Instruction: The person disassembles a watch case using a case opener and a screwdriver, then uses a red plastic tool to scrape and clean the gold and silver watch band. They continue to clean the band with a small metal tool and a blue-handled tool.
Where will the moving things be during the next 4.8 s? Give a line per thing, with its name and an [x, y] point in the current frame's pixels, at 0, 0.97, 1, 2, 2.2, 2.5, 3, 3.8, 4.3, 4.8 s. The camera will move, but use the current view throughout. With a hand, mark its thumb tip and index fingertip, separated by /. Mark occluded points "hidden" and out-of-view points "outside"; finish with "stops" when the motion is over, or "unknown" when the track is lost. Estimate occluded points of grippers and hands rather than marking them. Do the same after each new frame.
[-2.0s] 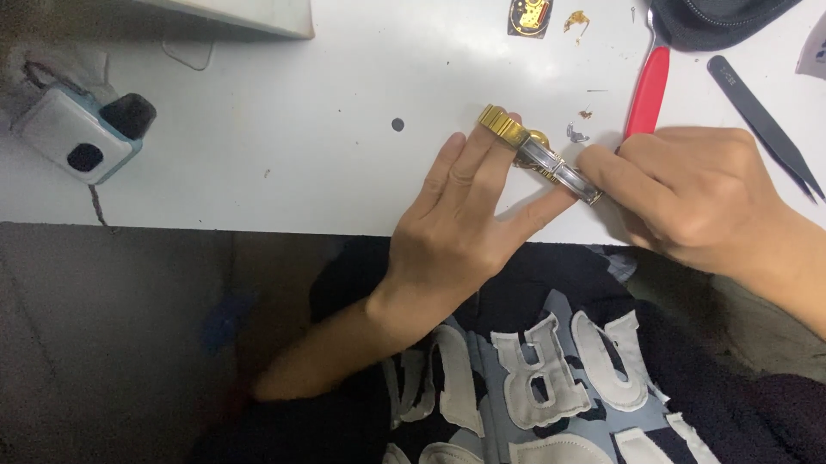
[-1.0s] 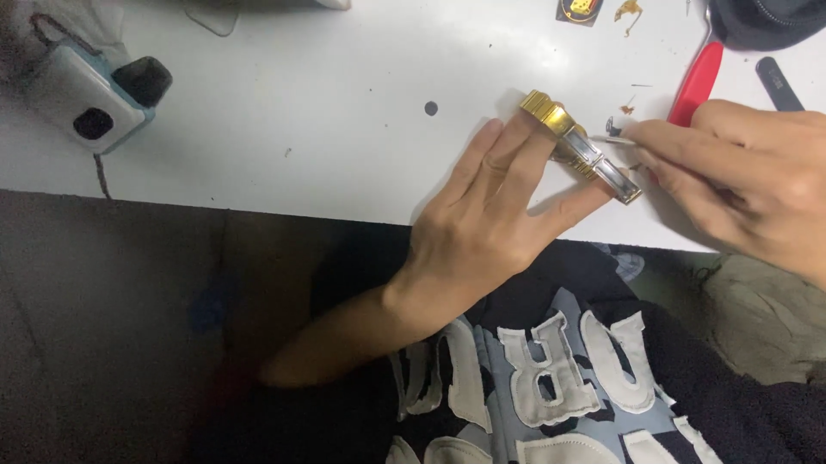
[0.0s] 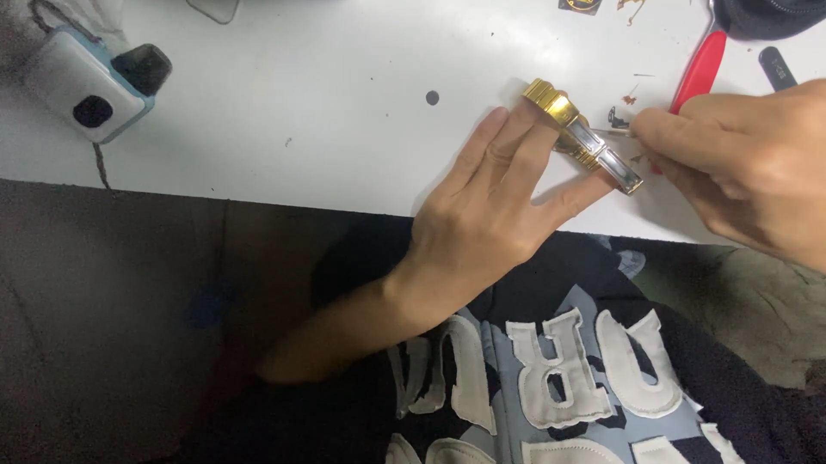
small silver screwdriver: [619, 131] [613, 131] [612, 131] [621, 122] [615, 119] [615, 126] [616, 123] [609, 121] [607, 111] [600, 109]
left hand: [602, 175]/[623, 151] [596, 177]/[622, 154] [598, 179]/[618, 152] [596, 168]/[634, 149] [600, 169]/[631, 151] [605, 182]/[626, 155] [590, 175]/[627, 158] [577, 165]/[629, 159] [579, 172]/[628, 165] [578, 177]/[625, 168]
right hand: [665, 152]/[639, 139] [666, 155]/[642, 159] [672, 158]/[649, 171] [689, 168]/[626, 132] [678, 150]/[625, 109] [658, 136]/[613, 104] [644, 135]/[619, 120] [640, 137]/[640, 156] [637, 108]/[636, 146] [629, 103]/[634, 130]

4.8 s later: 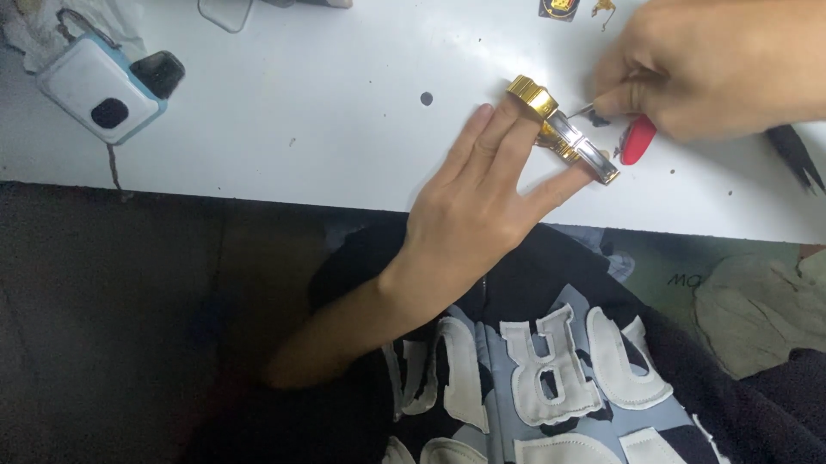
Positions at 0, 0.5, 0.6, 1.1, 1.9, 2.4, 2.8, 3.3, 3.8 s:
gold and silver wristwatch: [561, 128] [565, 132] [566, 132] [572, 128] [568, 128] [568, 125] [570, 124] [579, 117] [575, 116]
small silver screwdriver: [585, 110] [589, 120] [597, 127] [603, 134] [597, 132] [599, 126] [600, 124] [622, 120] [737, 113]
left hand: [565, 169]/[607, 156] [565, 169]/[606, 157] [573, 174]/[611, 155] [569, 162]/[617, 148] [573, 168]/[604, 153] [563, 153]/[606, 149] [562, 151]/[606, 147] [551, 148]/[622, 144] [536, 143]/[623, 141]
right hand: [611, 103]/[617, 129] [617, 115]/[630, 135] [631, 130]/[648, 152] [622, 145]/[623, 147] [617, 145]/[631, 158] [620, 138]/[636, 154] [621, 134]/[637, 154] [647, 125]/[642, 131] [733, 118]/[740, 108]

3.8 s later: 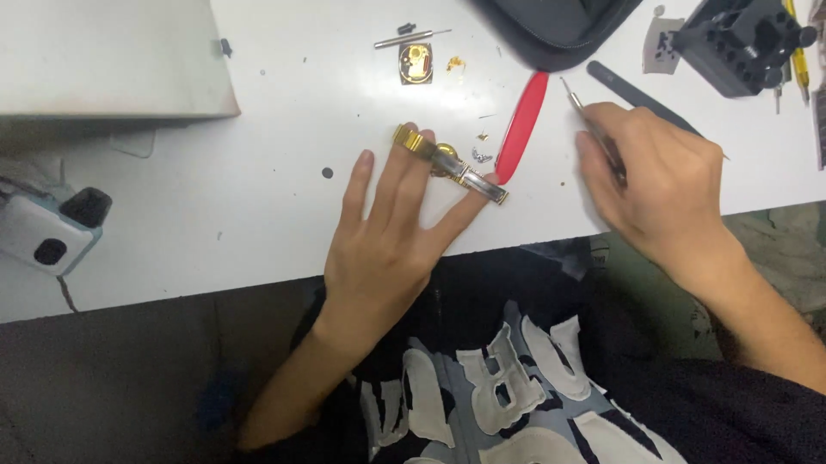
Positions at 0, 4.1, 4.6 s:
small silver screwdriver: [591, 125] [608, 123] [608, 123]
blue-handled tool: hidden outside [627, 178]
left hand: [424, 190]/[491, 177] [441, 181]/[490, 172] [445, 186]/[483, 176]
right hand: [591, 129]/[591, 121] outside [666, 175]/[620, 147]

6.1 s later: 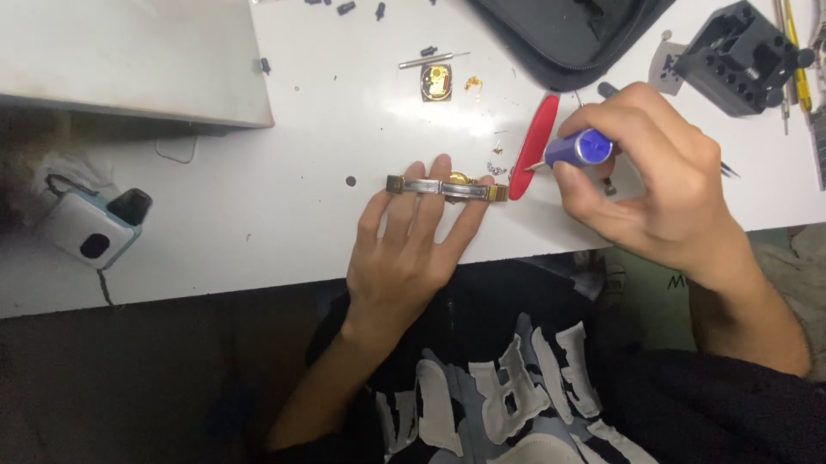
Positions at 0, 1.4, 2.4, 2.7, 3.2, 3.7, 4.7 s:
gold and silver wristwatch: [449, 188] [452, 188] [450, 188] [452, 188] [468, 192] stops
blue-handled tool: [572, 151] [602, 137] [623, 127] [615, 127] [566, 146] [523, 203] [506, 220]
left hand: [464, 193]/[484, 185] [455, 188]/[488, 179] [456, 191]/[489, 176] [479, 226]/[472, 176] [460, 247]/[449, 228] [492, 205]/[480, 201] [466, 208]/[458, 220]
right hand: [556, 157]/[565, 133] [599, 134]/[608, 114] [641, 85]/[590, 112] [632, 88]/[587, 108] [598, 143]/[570, 122] [547, 219]/[534, 180] [516, 243]/[521, 195]

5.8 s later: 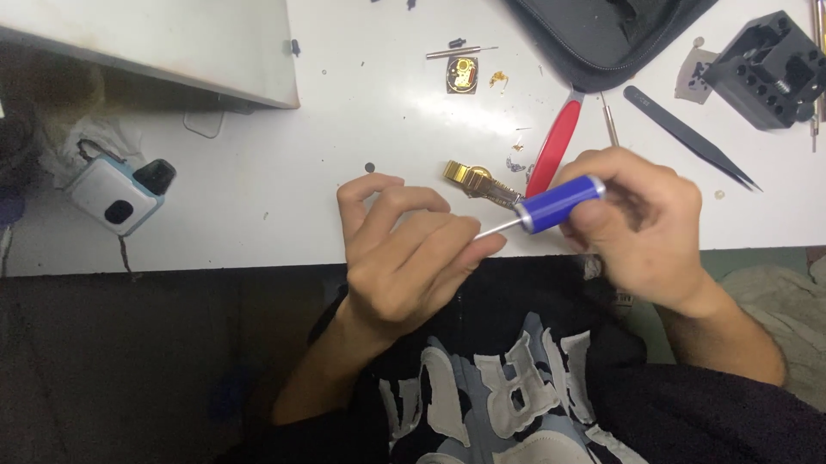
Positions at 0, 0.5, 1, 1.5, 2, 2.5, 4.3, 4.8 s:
blue-handled tool: [542, 213] [581, 223] [558, 230] [529, 242] [496, 263] [405, 222] [387, 198] [383, 167]
left hand: [499, 233]/[473, 230] [535, 266]/[520, 244] [555, 259]/[542, 247] [520, 255]/[516, 243] [516, 311]/[525, 273] [422, 241]/[400, 195] [405, 197]/[389, 190] [373, 160]/[401, 128]
right hand: [581, 207]/[553, 194] [597, 181]/[548, 220] [572, 177]/[526, 223] [554, 196]/[509, 229] [510, 226]/[483, 255] [597, 213]/[547, 203] unknown

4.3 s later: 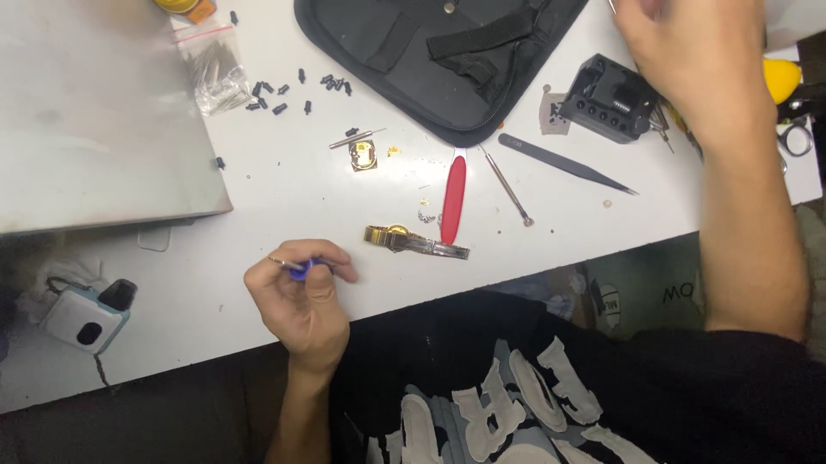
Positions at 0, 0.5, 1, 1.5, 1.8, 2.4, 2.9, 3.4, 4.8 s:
blue-handled tool: [302, 268] [292, 244] [290, 243] [292, 240] [307, 242] [354, 234] [321, 258] [318, 260] [314, 263]
silver screwdriver with red band: hidden hidden hidden [500, 184] [485, 187] [429, 170] [425, 181] [430, 192] [414, 218]
left hand: [318, 264]/[304, 261] [279, 242]/[304, 209] [310, 229]/[318, 208] [323, 228]/[300, 210] [337, 235]/[298, 205] [349, 244]/[347, 233] [358, 242]/[351, 232] [356, 244]/[354, 233] [352, 253]/[354, 240]

